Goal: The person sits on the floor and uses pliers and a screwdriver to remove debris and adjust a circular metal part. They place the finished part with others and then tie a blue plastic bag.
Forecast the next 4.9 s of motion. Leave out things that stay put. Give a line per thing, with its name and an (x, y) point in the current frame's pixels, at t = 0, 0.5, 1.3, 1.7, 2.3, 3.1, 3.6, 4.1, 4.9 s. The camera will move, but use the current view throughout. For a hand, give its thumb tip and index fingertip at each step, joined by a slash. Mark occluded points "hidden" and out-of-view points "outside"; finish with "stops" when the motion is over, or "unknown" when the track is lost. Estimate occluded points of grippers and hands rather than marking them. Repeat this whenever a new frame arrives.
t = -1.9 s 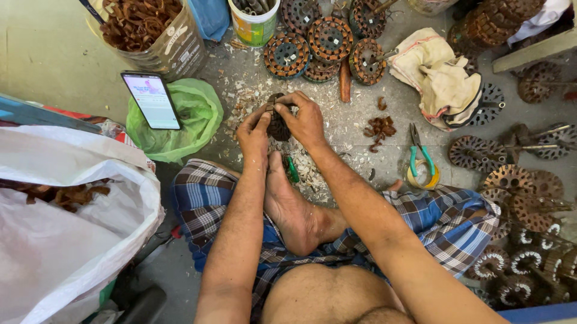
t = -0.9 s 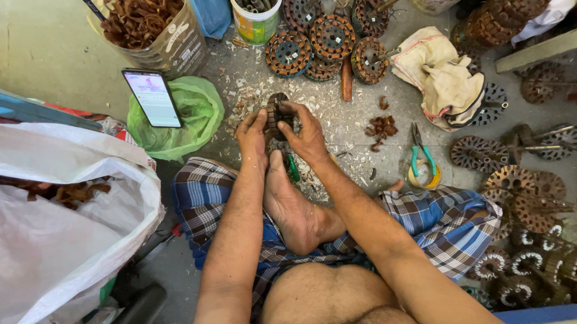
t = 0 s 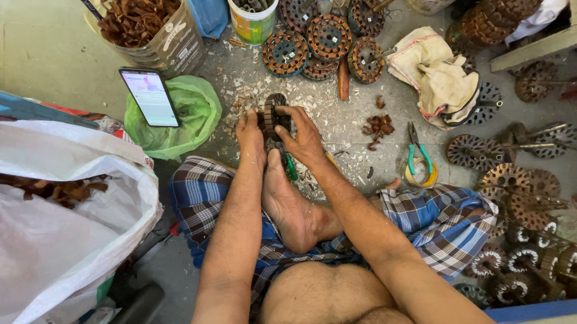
left hand: (249, 110)/(258, 108) (261, 110)/(263, 111) (264, 110)/(266, 107) (262, 109)/(266, 107) (262, 109)/(266, 106) (261, 108)/(266, 110) (263, 109)/(268, 109) (264, 110)/(268, 104) (258, 109)/(259, 108)
right hand: (277, 129)/(278, 108) (277, 128)/(276, 108) (278, 114)/(281, 108) (276, 106)/(282, 104) (277, 115)/(277, 110) (276, 109)/(278, 104) (277, 114)/(279, 108) (278, 123)/(277, 110) (275, 129)/(283, 103)

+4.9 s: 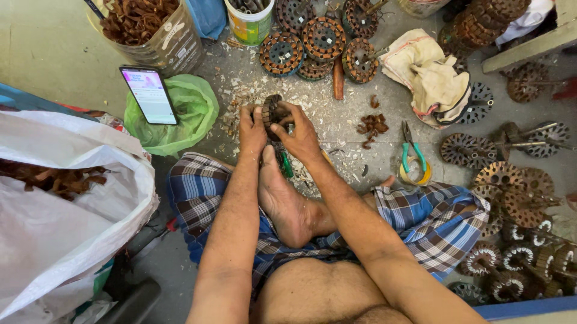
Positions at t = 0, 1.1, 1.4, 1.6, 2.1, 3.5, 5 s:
green-handled screwdriver: (286, 163) (286, 163) (286, 163) (286, 163) (314, 150) (309, 123) (308, 128)
left hand: (256, 109)/(257, 108) (263, 106)/(265, 110) (262, 106)/(266, 111) (262, 107)/(262, 111) (275, 111)/(272, 105) (269, 110)/(270, 108) (271, 109)/(270, 101)
right hand: (273, 128)/(280, 102) (276, 124)/(279, 106) (275, 127)/(276, 105) (288, 136)/(295, 127) (310, 154)/(309, 142) (299, 126)/(303, 115) (303, 133)/(303, 121)

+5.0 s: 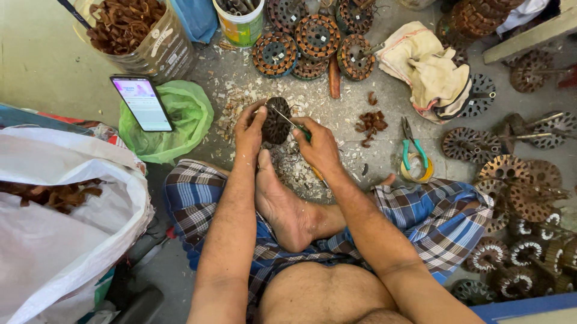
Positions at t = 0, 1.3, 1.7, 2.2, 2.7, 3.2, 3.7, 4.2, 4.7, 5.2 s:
green-handled screwdriver: (298, 128) (287, 116) (287, 118) (291, 123) (290, 123) (278, 120) (277, 116) (286, 122) (295, 128) (288, 127)
left hand: (263, 110)/(262, 101) (255, 114)/(262, 115) stops
right hand: (295, 133)/(294, 120) (292, 122)/(288, 117) (292, 124)/(287, 117) (290, 128)/(287, 119) (289, 130)/(285, 118) (284, 125)/(282, 120) (286, 127)/(279, 116) (281, 125)/(273, 117) (292, 132)/(290, 122) (285, 130)/(281, 122)

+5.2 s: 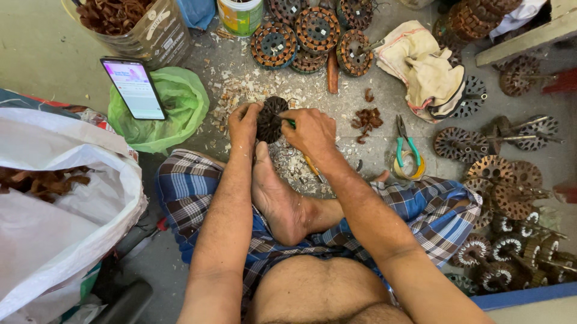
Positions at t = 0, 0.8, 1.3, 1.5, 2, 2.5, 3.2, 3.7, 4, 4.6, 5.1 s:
green-handled screwdriver: (289, 121) (297, 126) (289, 109) (285, 108) (297, 107) (308, 105) (286, 117) (337, 122) (307, 134) (305, 131) (291, 121)
right hand: (286, 125)/(281, 116) (295, 132)/(292, 121) (291, 119)/(286, 109) (292, 114)/(285, 107) (276, 103)/(277, 98) (307, 112)/(304, 106) (273, 127)/(282, 121) (320, 122)/(320, 126) (303, 138)/(302, 124) (298, 136)/(298, 122) (289, 126)/(287, 116)

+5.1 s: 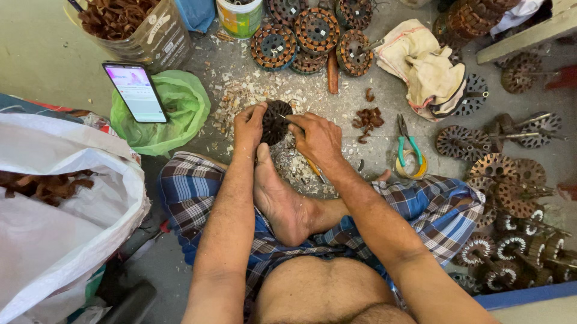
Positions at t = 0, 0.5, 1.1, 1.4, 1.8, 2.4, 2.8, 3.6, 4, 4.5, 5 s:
dark round slotted metal stator: (275, 122) (274, 121) (276, 122) (276, 121) (276, 122) (276, 123) (278, 121) (271, 112) (273, 118) (304, 122) (343, 137)
green-handled screwdriver: (291, 121) (294, 125) (296, 130) (297, 129) (298, 131) (288, 127) (294, 129) (313, 198) stops
left hand: (263, 103)/(268, 103) (260, 106)/(267, 102) (260, 106)/(266, 105) (262, 105)/(267, 105) (261, 105)/(267, 105) (262, 106)/(269, 102) (269, 102)/(267, 106) (246, 99)/(260, 101) (259, 104)/(265, 101) (294, 115)/(286, 110) (270, 106)/(269, 106)
right hand: (290, 127)/(288, 116) (286, 123)/(285, 113) (292, 129)/(291, 121) (295, 131)/(294, 121) (293, 131)/(293, 119) (287, 135)/(286, 122) (289, 132)/(287, 120) (297, 142)/(306, 110) (290, 128)/(289, 115) (314, 126)/(318, 118) (354, 139)/(358, 134)

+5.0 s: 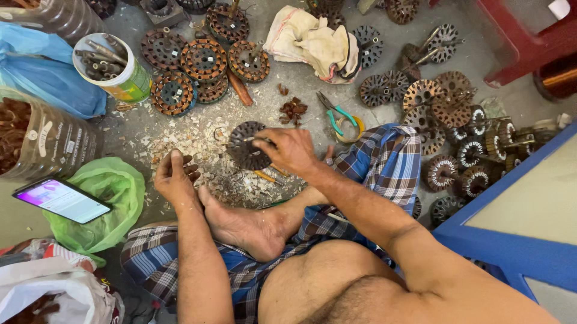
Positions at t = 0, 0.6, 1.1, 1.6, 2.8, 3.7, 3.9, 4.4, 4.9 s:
dark round slotted metal stator: (250, 146) (355, 100) (377, 74) (397, 49) (384, 45) (384, 45) (384, 45) (384, 45) hidden
bunch of brown copper wire scraps: (292, 111) (292, 111) (292, 111) (292, 111) (283, 121) (292, 112) (294, 109) (249, 211) outside
left hand: (176, 152)/(178, 151) (176, 157)/(178, 160) (171, 157)/(175, 160) (170, 155)/(173, 157) (169, 156)/(174, 157) (175, 156)/(171, 153) (220, 153)/(215, 146) (210, 196)/(232, 183) outside
right hand: (255, 145)/(258, 138) (370, 91)/(375, 89) (399, 72)/(399, 68) (429, 34)/(425, 39) (300, 139)/(269, 98) (290, 117)/(282, 109) (285, 109)/(281, 102) (253, 239)/(222, 217) (239, 245)/(224, 235)

